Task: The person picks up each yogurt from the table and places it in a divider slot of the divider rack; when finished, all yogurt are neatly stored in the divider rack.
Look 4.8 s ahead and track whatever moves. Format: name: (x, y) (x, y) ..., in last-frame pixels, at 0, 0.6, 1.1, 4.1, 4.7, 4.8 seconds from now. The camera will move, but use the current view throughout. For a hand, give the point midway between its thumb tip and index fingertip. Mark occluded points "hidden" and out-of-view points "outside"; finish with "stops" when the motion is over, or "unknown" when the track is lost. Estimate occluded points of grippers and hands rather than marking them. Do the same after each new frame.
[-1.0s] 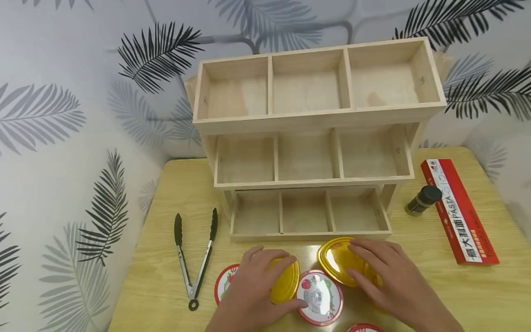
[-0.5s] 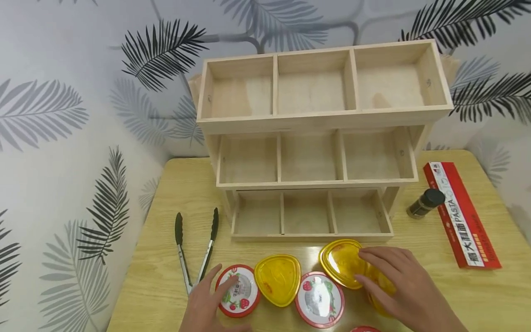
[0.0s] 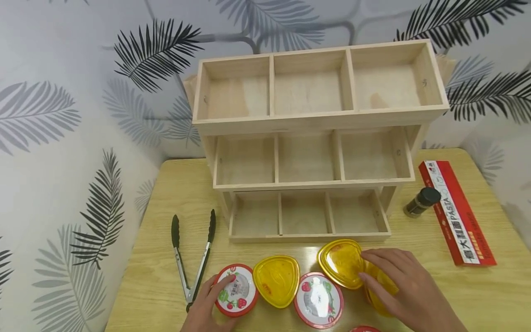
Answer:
round yogurt cup with red strawberry lid: (236, 290) (225, 283) (240, 235) (261, 210) stops
round yogurt cup with red strawberry lid: (365, 330) (365, 330) (365, 330) outside (367, 277) (362, 262)
left hand: (243, 289) (231, 280) (242, 238) (254, 221) (239, 229) (232, 218)
right hand: (354, 260) (352, 259) (360, 259) outside (364, 288) (361, 273)

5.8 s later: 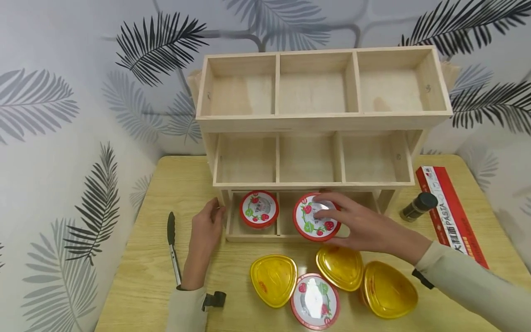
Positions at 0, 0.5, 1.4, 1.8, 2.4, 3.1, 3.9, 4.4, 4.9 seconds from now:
right hand: (319, 227) (308, 222) (317, 218) (333, 266) (312, 316) (309, 316) (313, 316) stops

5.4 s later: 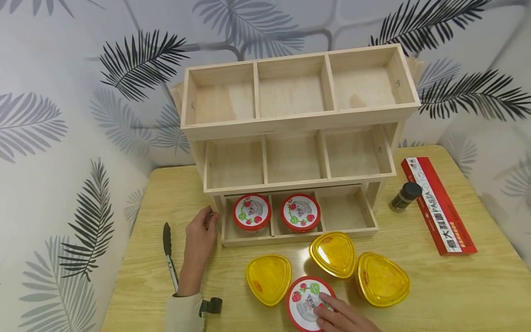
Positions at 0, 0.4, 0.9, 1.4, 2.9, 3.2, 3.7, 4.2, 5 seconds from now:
round yogurt cup with red strawberry lid: (312, 304) (338, 287) (363, 215) (356, 207) (349, 204) stops
yogurt tub with yellow triangular lid: (382, 279) (382, 279) (382, 279) (382, 279) (382, 279) (382, 279) (383, 279) (419, 231) (424, 42)
right hand: (316, 319) (344, 309) (369, 234) (359, 219) (373, 254) (368, 283) (365, 284) (403, 241) (407, 58)

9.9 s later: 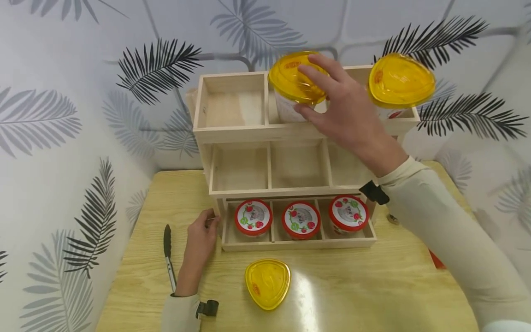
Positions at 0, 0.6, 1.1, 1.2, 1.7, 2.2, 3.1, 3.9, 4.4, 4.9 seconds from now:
yogurt tub with yellow triangular lid: (268, 283) (268, 283) (268, 283) (268, 283) (268, 283) (268, 283) (266, 271) (228, 103) (221, 87) (226, 92)
right hand: (295, 94) (294, 103) (306, 111) (304, 122) (279, 238) (262, 295) (264, 276) (223, 130) (212, 106) (217, 110)

